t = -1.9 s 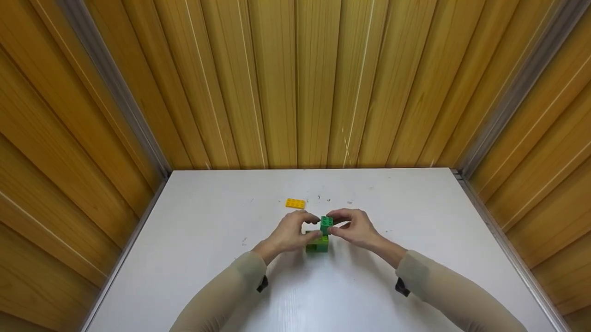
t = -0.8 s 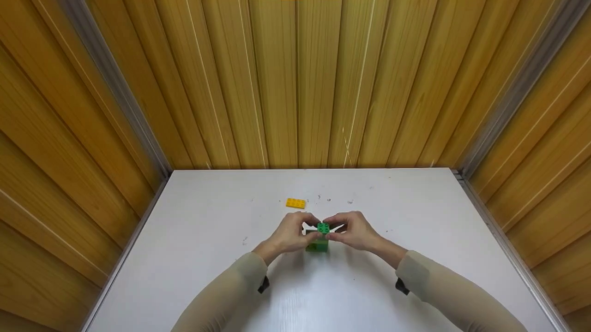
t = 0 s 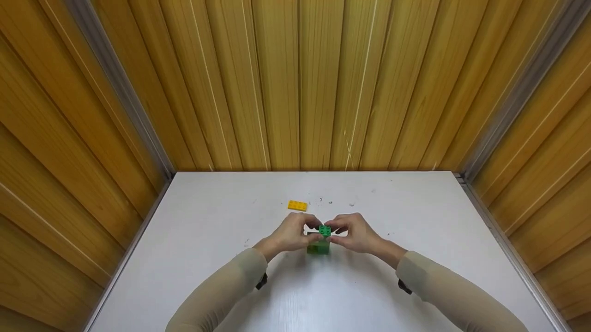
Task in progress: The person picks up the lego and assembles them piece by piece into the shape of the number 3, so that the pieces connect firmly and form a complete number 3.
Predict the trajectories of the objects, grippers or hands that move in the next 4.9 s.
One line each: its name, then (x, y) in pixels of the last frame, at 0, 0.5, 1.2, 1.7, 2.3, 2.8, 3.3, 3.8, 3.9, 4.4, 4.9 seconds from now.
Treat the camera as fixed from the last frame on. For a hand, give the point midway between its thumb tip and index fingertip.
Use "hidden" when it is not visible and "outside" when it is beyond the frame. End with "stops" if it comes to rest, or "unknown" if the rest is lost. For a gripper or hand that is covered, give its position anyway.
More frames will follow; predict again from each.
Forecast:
left hand: (329, 236) (329, 235) (322, 229) (313, 221) (305, 213) (302, 209) (305, 210) (303, 213) stops

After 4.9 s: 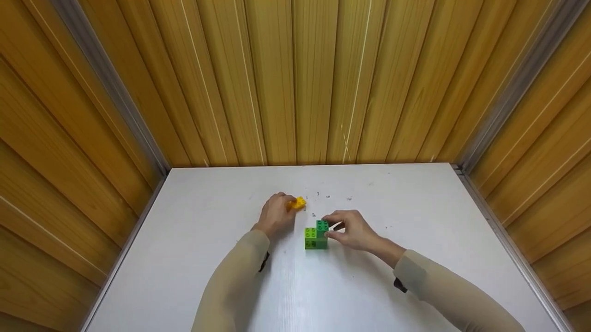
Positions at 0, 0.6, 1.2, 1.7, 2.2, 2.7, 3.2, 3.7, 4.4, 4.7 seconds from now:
flat yellow lego plate: (297, 203) (300, 202) (301, 203) (306, 205) (311, 206) (314, 209) (316, 212) (317, 216) (317, 223) (317, 223)
left hand: (301, 209) (304, 208) (304, 208) (310, 209) (314, 211) (316, 213) (319, 216) (319, 220) (320, 227) (319, 227)
right hand: (326, 231) (326, 231) (326, 230) (326, 225) (328, 219) (328, 214) (329, 215) (329, 219) (330, 226) (329, 226)

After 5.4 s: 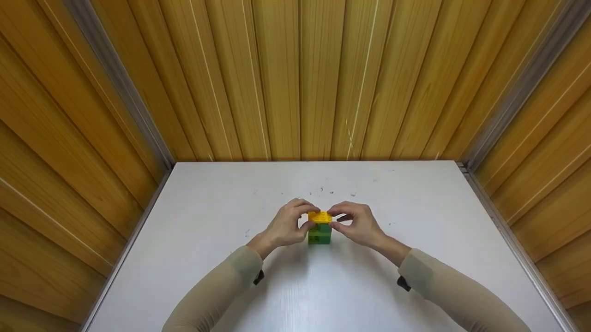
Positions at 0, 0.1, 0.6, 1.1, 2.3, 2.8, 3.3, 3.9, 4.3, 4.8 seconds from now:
flat yellow lego plate: (320, 217) (321, 217) (320, 217) (322, 217) (319, 217) (320, 218) (320, 219) (321, 213) (322, 208) (324, 204)
right hand: (332, 222) (332, 222) (331, 221) (332, 221) (331, 221) (331, 222) (332, 223) (331, 217) (334, 213) (338, 210)

